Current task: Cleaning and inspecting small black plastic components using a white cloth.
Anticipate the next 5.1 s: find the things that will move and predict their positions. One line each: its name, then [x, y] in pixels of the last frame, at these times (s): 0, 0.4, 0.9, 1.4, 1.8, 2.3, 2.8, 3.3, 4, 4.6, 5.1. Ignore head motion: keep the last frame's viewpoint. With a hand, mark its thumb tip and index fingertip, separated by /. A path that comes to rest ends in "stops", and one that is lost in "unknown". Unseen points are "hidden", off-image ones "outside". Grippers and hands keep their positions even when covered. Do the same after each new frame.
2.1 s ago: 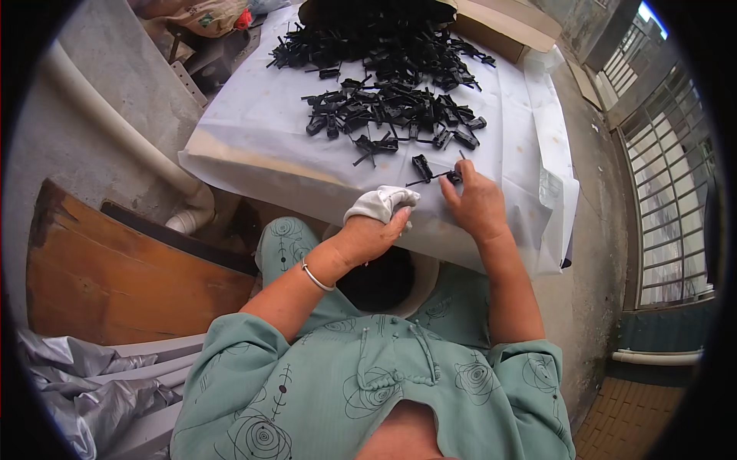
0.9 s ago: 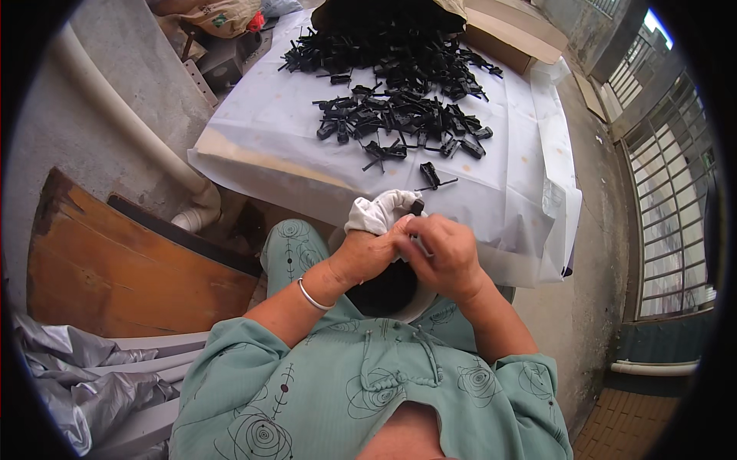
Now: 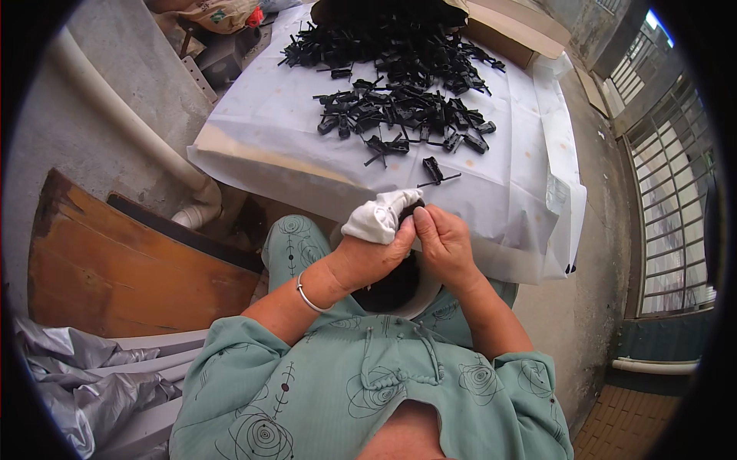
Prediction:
white cloth: [378, 215] [370, 207] [372, 199] [376, 208] [380, 219] [376, 212] [391, 197] [381, 206] [377, 200] [371, 210] [340, 157]
small black plastic component: [411, 209] [398, 202] [395, 196] [400, 208] [402, 213] hidden hidden hidden hidden hidden hidden
small black plastic component: [432, 169] [432, 169] [432, 169] [432, 169] [432, 169] [432, 169] [427, 206] [411, 200] [402, 199] [393, 202] hidden
left hand: [409, 220]/[416, 199] [404, 210]/[407, 187] [400, 209]/[407, 180] [403, 222]/[416, 202] [402, 227]/[411, 209] [404, 223]/[415, 202] [422, 208]/[429, 187] [410, 209]/[415, 186] [402, 211]/[413, 191] [393, 217]/[398, 195] [371, 151]/[365, 138]
right hand: [417, 210]/[417, 228] [416, 210]/[414, 221] [425, 226]/[427, 219] [422, 214]/[423, 225] [404, 222]/[408, 230] [460, 178]/[465, 176] [433, 201]/[439, 201] [415, 199]/[413, 217] [413, 208]/[416, 207] [401, 202]/[401, 219] [402, 157]/[402, 149]

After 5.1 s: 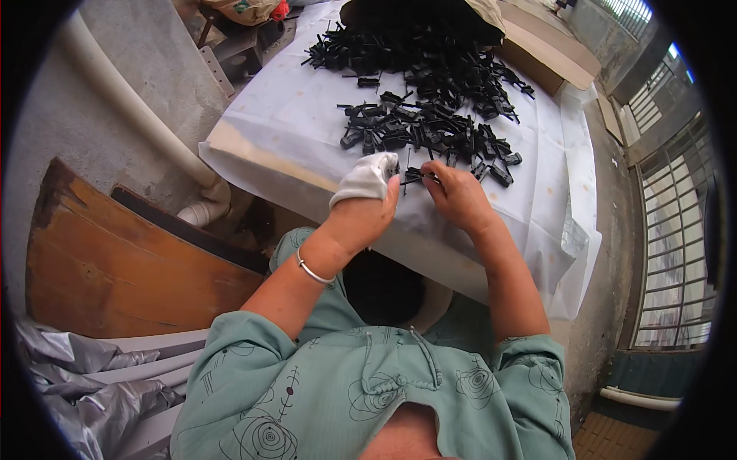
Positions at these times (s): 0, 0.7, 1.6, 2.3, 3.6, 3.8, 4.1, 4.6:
white cloth: [365, 178] [374, 183] [386, 207] [388, 196] [394, 169] [400, 179] [400, 188] [397, 182]
small black plastic component: [412, 175] [408, 204] [421, 206] [414, 198] hidden hidden hidden hidden
small black plastic component: [426, 174] [426, 174] [426, 174] [426, 174] [424, 175] [436, 183] [435, 190] [426, 182]
left hand: [398, 176]/[393, 160] [403, 197]/[412, 185] [418, 214]/[425, 193] [414, 205]/[422, 182] [419, 185]/[432, 171] [432, 190]/[439, 176] [434, 203]/[439, 183] [431, 192]/[431, 164]
right hand: [427, 182]/[427, 173] [411, 197]/[413, 189] [422, 207]/[421, 224] [426, 217]/[429, 212] [436, 196]/[443, 177] [436, 192]/[445, 193] [443, 193]/[441, 207] [441, 208]/[438, 212]

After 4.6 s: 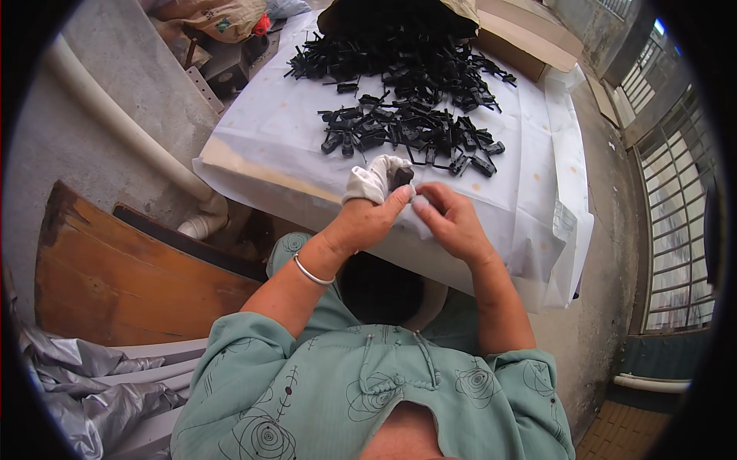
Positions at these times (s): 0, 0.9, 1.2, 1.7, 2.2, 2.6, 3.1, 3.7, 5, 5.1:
white cloth: [373, 181] [387, 208] [374, 184] [378, 176] [379, 194] [383, 202] [386, 195] [385, 204] stops
small black plastic component: [402, 178] [410, 206] hidden hidden hidden hidden hidden hidden hidden hidden
small black plastic component: [431, 155] [431, 155] [432, 155] [414, 178] [415, 191] [416, 197] [412, 196] [410, 203] hidden hidden
left hand: [407, 187]/[405, 160] [411, 219]/[415, 202] [404, 192]/[407, 177] [406, 173]/[413, 167] [417, 205]/[421, 189] [417, 207]/[420, 190] [412, 209]/[422, 189] [412, 217]/[419, 198] [422, 215]/[428, 198] [419, 215]/[423, 196]
right hand: [419, 202]/[419, 207] [416, 205]/[416, 222] [445, 171]/[447, 168] [420, 210]/[423, 201] [426, 196]/[429, 206] [419, 198]/[412, 215] [423, 208]/[429, 203] [413, 205]/[415, 220] [425, 199]/[438, 201] [424, 198]/[432, 208]

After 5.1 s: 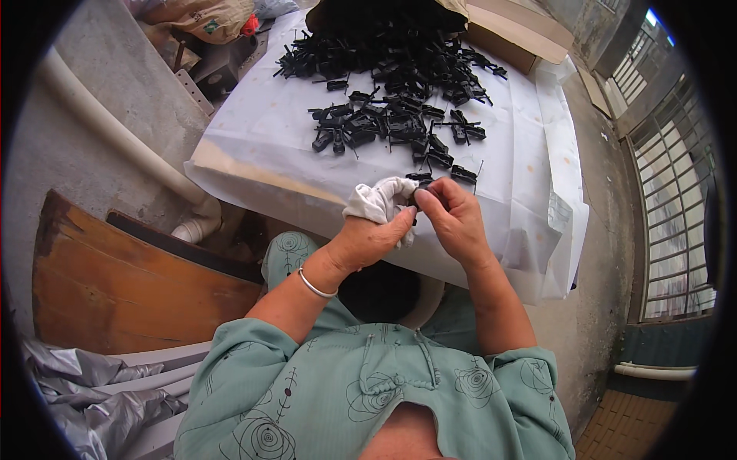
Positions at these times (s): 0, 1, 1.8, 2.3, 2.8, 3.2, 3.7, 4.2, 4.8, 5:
white cloth: [377, 200] [376, 196] [356, 193] [396, 236] [368, 194] [376, 201] [370, 203] [378, 217] [384, 205] [382, 206]
small black plastic component: [419, 177] [419, 177] [421, 179] [436, 263] [406, 189] [414, 201] [407, 198] [407, 209] stops
left hand: [413, 210]/[417, 191] [404, 208]/[414, 188] [389, 204]/[395, 185] [419, 258]/[438, 247] [412, 196]/[400, 193] [405, 209]/[407, 188] [410, 214]/[414, 194] [407, 218]/[409, 197] [411, 215]/[420, 192] [410, 219]/[421, 198]
right hand: [418, 193]/[426, 203] [412, 212]/[417, 216] [439, 192]/[448, 189] [436, 245]/[435, 243] [403, 230]/[405, 221] [407, 208]/[422, 214] [421, 206]/[424, 221] [411, 205]/[408, 225] [417, 220]/[423, 215] [415, 219]/[423, 220]

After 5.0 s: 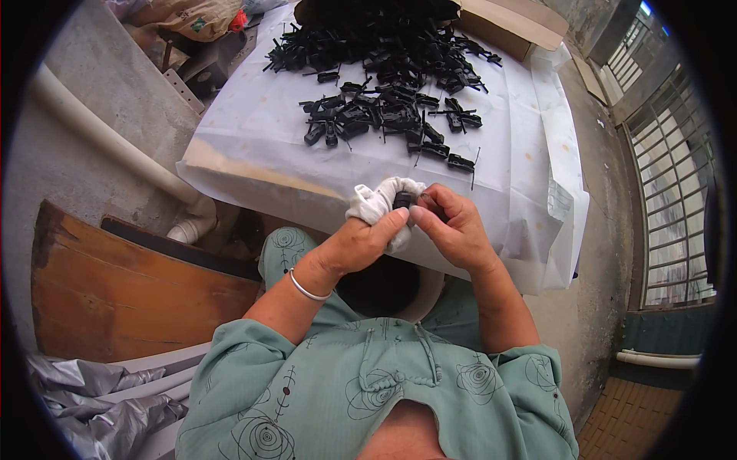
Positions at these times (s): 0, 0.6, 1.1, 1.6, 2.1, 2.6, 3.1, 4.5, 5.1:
white cloth: [378, 199] [380, 211] [379, 201] [363, 185] [359, 191] [365, 201] [371, 213] [361, 206] [383, 188]
small black plastic component: [461, 162] [461, 162] [419, 210] [409, 203] [397, 186] [403, 198] [401, 203] [392, 217] hidden
left hand: [408, 212]/[418, 189] [404, 224]/[413, 200] [410, 215]/[420, 191] [402, 185]/[396, 184] [401, 195]/[387, 178] [406, 213]/[409, 187] [397, 213]/[402, 189] [395, 215]/[402, 193] [415, 201]/[425, 185]
right hand: [412, 211]/[421, 212] [413, 211]/[414, 226] [433, 212]/[429, 209] [397, 243]/[399, 235] [430, 203]/[423, 213] [420, 192]/[426, 202] [401, 202]/[396, 222] [422, 190]/[426, 194] [427, 211]/[430, 202]

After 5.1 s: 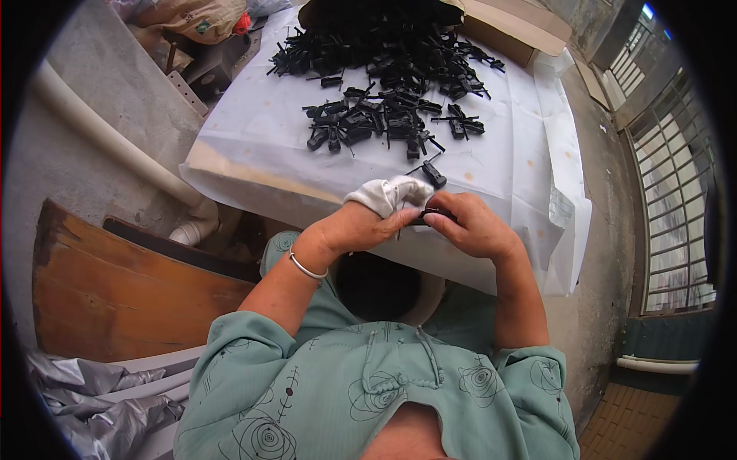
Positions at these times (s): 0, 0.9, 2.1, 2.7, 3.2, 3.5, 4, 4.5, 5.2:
white cloth: [386, 194] [374, 211] [379, 206] [360, 200] [372, 195] [372, 204] [375, 214] [373, 214] [376, 201]
small black plastic component: [424, 216] [406, 203] [402, 205] hidden hidden hidden hidden hidden hidden
small black plastic component: [434, 174] [434, 174] [434, 174] [437, 173] [410, 197] [410, 202] [407, 201] [405, 200] [400, 199]
left hand: [417, 208]/[429, 191] [405, 211]/[408, 190] [406, 217]/[416, 194] [392, 202]/[398, 184] [405, 200]/[412, 190] [409, 214]/[413, 194] [405, 213]/[408, 197] [402, 213]/[404, 191] [401, 211]/[412, 192]
right hand: [430, 218]/[433, 209] [412, 201]/[407, 216] [410, 207]/[416, 220] [439, 183]/[448, 175] [414, 217]/[419, 203] [416, 198]/[424, 213] [406, 201]/[404, 217] [408, 198]/[398, 215] [410, 207]/[416, 208]

